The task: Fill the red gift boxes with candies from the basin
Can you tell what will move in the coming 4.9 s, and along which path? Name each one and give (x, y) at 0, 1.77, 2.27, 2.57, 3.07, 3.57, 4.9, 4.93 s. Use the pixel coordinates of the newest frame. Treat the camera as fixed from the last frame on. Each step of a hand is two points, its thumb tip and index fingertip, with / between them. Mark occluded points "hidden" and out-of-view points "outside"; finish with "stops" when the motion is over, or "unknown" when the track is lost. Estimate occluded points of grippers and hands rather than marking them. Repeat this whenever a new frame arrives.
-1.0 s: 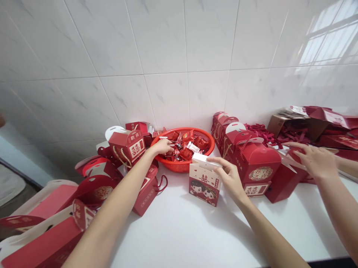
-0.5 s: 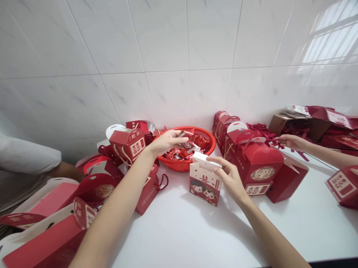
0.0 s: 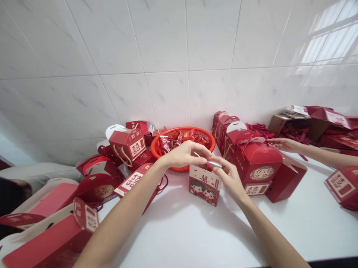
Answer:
gift box with cartoon couple print: (205, 183) hidden (335, 185) (307, 177) stops
red gift box with red cord handles: (143, 186) (143, 190) (171, 194) (185, 198) (186, 201) (183, 203) (199, 200) (198, 200)
left hand: (207, 163)/(213, 160) (148, 185)/(139, 173) (171, 204)/(154, 167) (184, 212)/(166, 168) (189, 212)/(174, 172) (187, 198)/(192, 202) (184, 180)/(185, 173) (183, 177)/(184, 171)

